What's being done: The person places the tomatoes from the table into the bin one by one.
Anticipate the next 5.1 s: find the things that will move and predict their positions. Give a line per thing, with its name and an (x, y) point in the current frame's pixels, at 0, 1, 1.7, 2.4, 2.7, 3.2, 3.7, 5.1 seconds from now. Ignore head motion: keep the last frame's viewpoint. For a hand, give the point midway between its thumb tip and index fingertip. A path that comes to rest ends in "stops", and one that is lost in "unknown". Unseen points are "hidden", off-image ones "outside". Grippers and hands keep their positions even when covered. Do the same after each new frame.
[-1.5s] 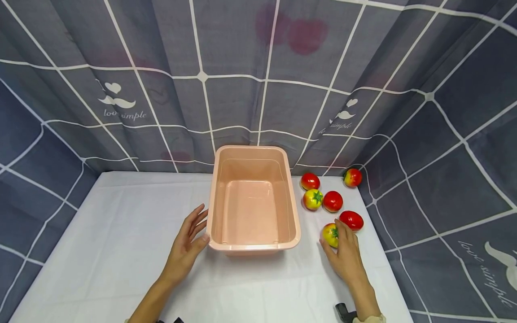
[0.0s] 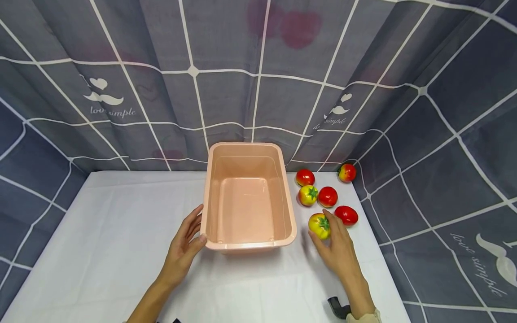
red and yellow tomato: (320, 225) (302, 218) (283, 223) (278, 223) (254, 222) stops
right hand: (316, 225) (299, 214) (277, 222) (272, 224) (272, 224) (277, 224) (294, 219) (332, 213)

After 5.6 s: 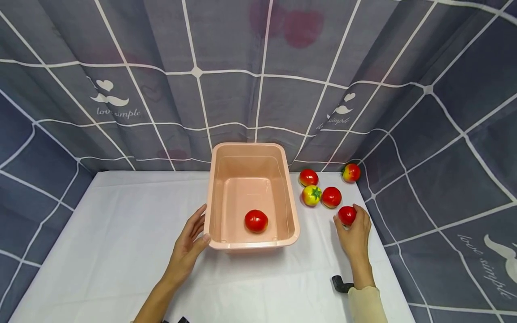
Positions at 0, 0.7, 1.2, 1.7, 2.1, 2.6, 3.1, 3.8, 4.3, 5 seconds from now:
red and yellow tomato: (347, 215) (348, 215) (348, 214) (345, 214) (341, 213) (337, 214) (323, 211) (299, 218) (287, 223) (265, 222)
right hand: (346, 213) (348, 214) (348, 214) (346, 213) (341, 212) (337, 213) (323, 211) (297, 219) (283, 225) (279, 227)

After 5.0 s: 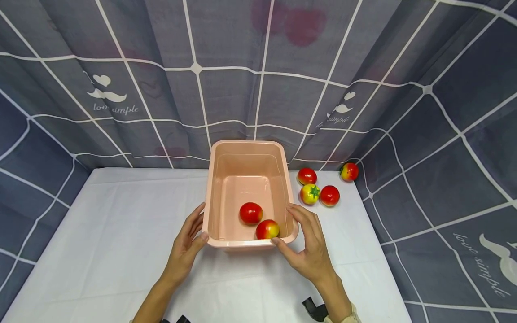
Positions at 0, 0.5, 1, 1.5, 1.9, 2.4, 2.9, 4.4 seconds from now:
right hand: (279, 226) (278, 226) (283, 223) (294, 217) (309, 205) (317, 199) (312, 192) (312, 196)

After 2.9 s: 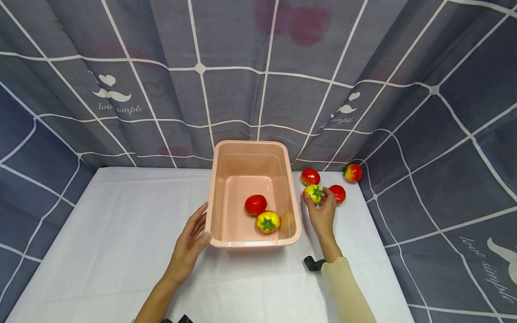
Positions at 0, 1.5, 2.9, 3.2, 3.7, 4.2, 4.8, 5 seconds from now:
red and yellow tomato: (313, 195) (316, 198) (318, 207) (314, 207) (288, 216) (244, 216) stops
right hand: (315, 193) (316, 197) (319, 206) (315, 208) (288, 217) (284, 221) (296, 217) (304, 214)

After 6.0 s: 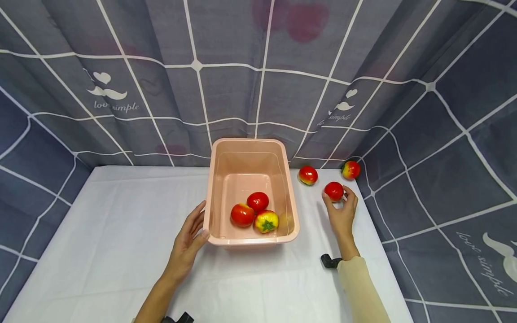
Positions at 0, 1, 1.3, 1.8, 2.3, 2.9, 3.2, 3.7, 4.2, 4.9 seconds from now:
red and yellow tomato: (334, 191) (335, 191) (336, 192) (334, 199) (327, 210) (324, 210) (312, 208) (289, 216) (288, 218) (228, 227)
right hand: (334, 192) (334, 190) (336, 190) (335, 197) (326, 210) (323, 210) (310, 209) (285, 217) stops

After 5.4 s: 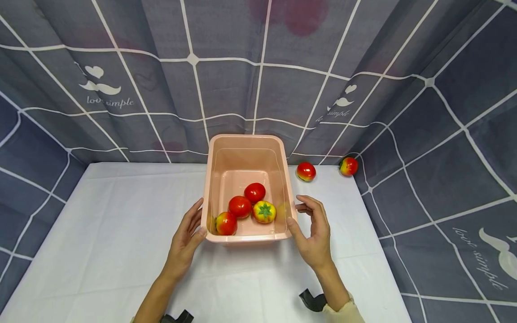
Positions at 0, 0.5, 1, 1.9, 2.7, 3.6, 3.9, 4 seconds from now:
red and yellow tomato: (306, 171) (306, 171) (306, 171) (307, 172) (315, 180) (318, 207) stops
right hand: (293, 210) (312, 185) (312, 176) (306, 170) (315, 179) (317, 207) stops

